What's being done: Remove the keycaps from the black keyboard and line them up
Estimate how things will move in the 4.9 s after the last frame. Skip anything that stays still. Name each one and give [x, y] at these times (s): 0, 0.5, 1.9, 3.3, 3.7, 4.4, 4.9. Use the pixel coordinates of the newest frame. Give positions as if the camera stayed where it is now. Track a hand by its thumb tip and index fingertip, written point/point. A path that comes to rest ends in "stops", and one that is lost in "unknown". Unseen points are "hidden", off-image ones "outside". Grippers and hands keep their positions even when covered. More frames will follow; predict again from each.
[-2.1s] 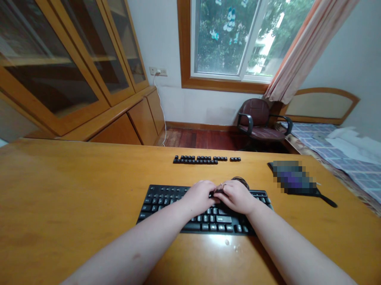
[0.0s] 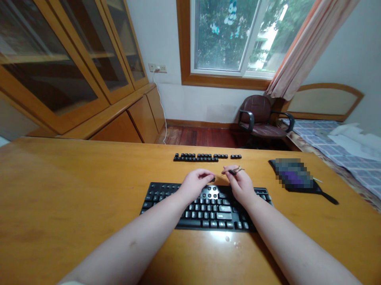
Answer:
metal keycap puller: [233, 171] [226, 184] [219, 156] stops
small black keycap: [213, 179] [216, 181] [222, 160] [221, 160] stops
left hand: [214, 177]/[214, 176] [215, 177]/[215, 173] [213, 182]/[216, 183] stops
right hand: [228, 174]/[224, 174] [218, 186]/[216, 179] [222, 161]/[223, 161] [222, 160]/[221, 160] [222, 160]/[221, 159] [222, 161]/[218, 160] [222, 161]/[218, 160]

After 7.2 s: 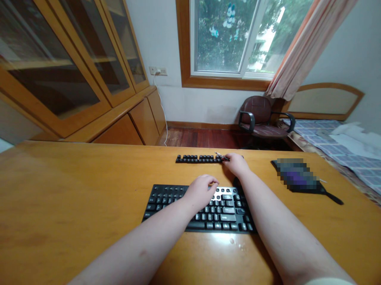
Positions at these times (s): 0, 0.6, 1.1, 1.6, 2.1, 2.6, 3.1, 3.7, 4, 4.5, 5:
metal keycap puller: [221, 156] [221, 156] [225, 154] [241, 173] [223, 182] [225, 184] [235, 181] [241, 175] [231, 189] [236, 182] [238, 163]
wide black keycap: [226, 196] [226, 196] [226, 196] [226, 196] [226, 196] [223, 198] [225, 194] [218, 187] [222, 185] [224, 179] [231, 164]
left hand: [215, 184]/[219, 185] [216, 184]/[219, 185] [216, 185]/[219, 186] [226, 205]/[228, 190] [223, 209]/[221, 194] [224, 203]/[223, 198] [227, 202]/[225, 202] [223, 192]/[224, 187] [220, 186]/[220, 183] [219, 186]/[218, 176] [218, 189]/[219, 187]
right hand: [224, 162]/[223, 160] [224, 162]/[223, 161] [225, 155]/[224, 156] [236, 173]/[234, 171] [222, 186]/[223, 192] [222, 190]/[221, 194] [232, 185]/[227, 190] [240, 178]/[234, 178] [222, 190]/[220, 183] [228, 182]/[225, 178] [235, 164]/[232, 163]

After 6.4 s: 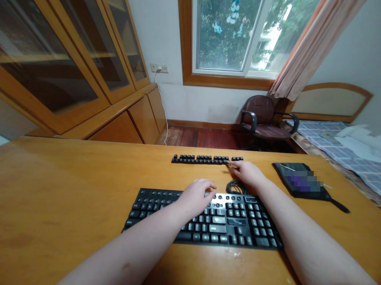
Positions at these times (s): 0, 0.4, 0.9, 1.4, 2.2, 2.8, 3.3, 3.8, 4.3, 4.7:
black keyboard: [201, 217] [201, 217] [201, 217] [201, 217] [198, 220] [184, 222] stops
metal keycap puller: [232, 165] [232, 165] [233, 165] [232, 166] [238, 181] [220, 192] [223, 203] [223, 208] [234, 192] [240, 193]
small black keycap: [230, 206] [230, 206] [230, 206] [230, 206] hidden hidden [210, 206] [211, 207] [214, 196] [215, 188]
left hand: [214, 192]/[216, 191] [214, 193]/[215, 191] [214, 193]/[216, 191] [214, 193]/[216, 191] [221, 239]/[226, 193] [220, 228]/[219, 204] [219, 217]/[214, 212] [220, 217]/[214, 211] [223, 205]/[220, 200] [217, 194]/[221, 185]
right hand: [231, 168]/[227, 163] [231, 168]/[227, 162] [231, 168]/[227, 161] [230, 170]/[226, 161] [235, 180]/[232, 174] [212, 203]/[213, 204] [215, 210]/[214, 209] [216, 214]/[214, 212] [227, 196]/[220, 199] [230, 193]/[224, 192]

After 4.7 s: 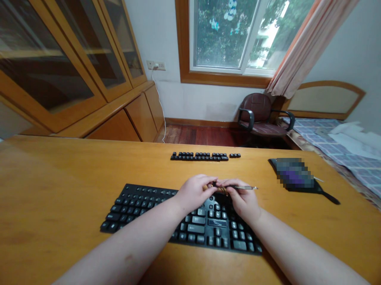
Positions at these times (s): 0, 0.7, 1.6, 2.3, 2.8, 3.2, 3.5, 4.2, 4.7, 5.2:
metal keycap puller: [238, 187] [238, 191] [240, 160] [238, 162] [238, 161] [238, 159] [246, 159] [227, 184] [230, 185] [234, 187]
small black keycap: [214, 184] [214, 179] [235, 160] [234, 162] [232, 160] stops
small black keycap: [217, 207] [217, 207] [217, 207] [217, 207] [217, 207] [217, 207] [217, 207] [217, 207] [211, 203] [214, 197]
left hand: [215, 189]/[219, 181] [215, 180]/[214, 174] [216, 188]/[216, 189] [216, 189]/[217, 191] [216, 189]/[217, 191] [216, 190]/[217, 192] [220, 200]/[221, 194] [221, 221]/[220, 203] [217, 216]/[220, 205] [222, 207]/[222, 204]
right hand: [228, 188]/[222, 186] [226, 193]/[221, 192] [235, 163]/[236, 162] [233, 163]/[234, 162] [233, 161]/[233, 161] [233, 160]/[234, 160] [242, 154]/[240, 157] [220, 187]/[221, 191] [213, 216]/[216, 213] [223, 194]/[221, 199]

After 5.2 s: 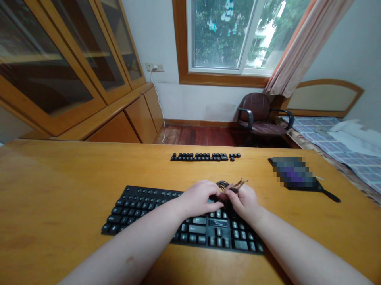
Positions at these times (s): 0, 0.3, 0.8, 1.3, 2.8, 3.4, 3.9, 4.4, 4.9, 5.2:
metal keycap puller: [234, 187] [241, 187] [241, 192] [240, 193] [228, 190] [243, 166] hidden hidden hidden hidden
small black keycap: [214, 197] [216, 192] [216, 188] [215, 188] [216, 185] [239, 165] [238, 160] stops
left hand: [223, 208]/[222, 204] [221, 200]/[224, 193] [219, 193]/[221, 187] [221, 196]/[218, 189] [219, 192]/[216, 175] [217, 187]/[219, 182] [218, 187]/[220, 184] [219, 188]/[221, 187] stops
right hand: [224, 194]/[222, 199] [230, 190]/[225, 192] [231, 196]/[222, 191] [231, 197]/[222, 192] [222, 189]/[218, 184] [241, 165]/[240, 165] [240, 161]/[238, 160] [240, 161]/[237, 159] [240, 161]/[237, 159] [244, 159]/[241, 157]

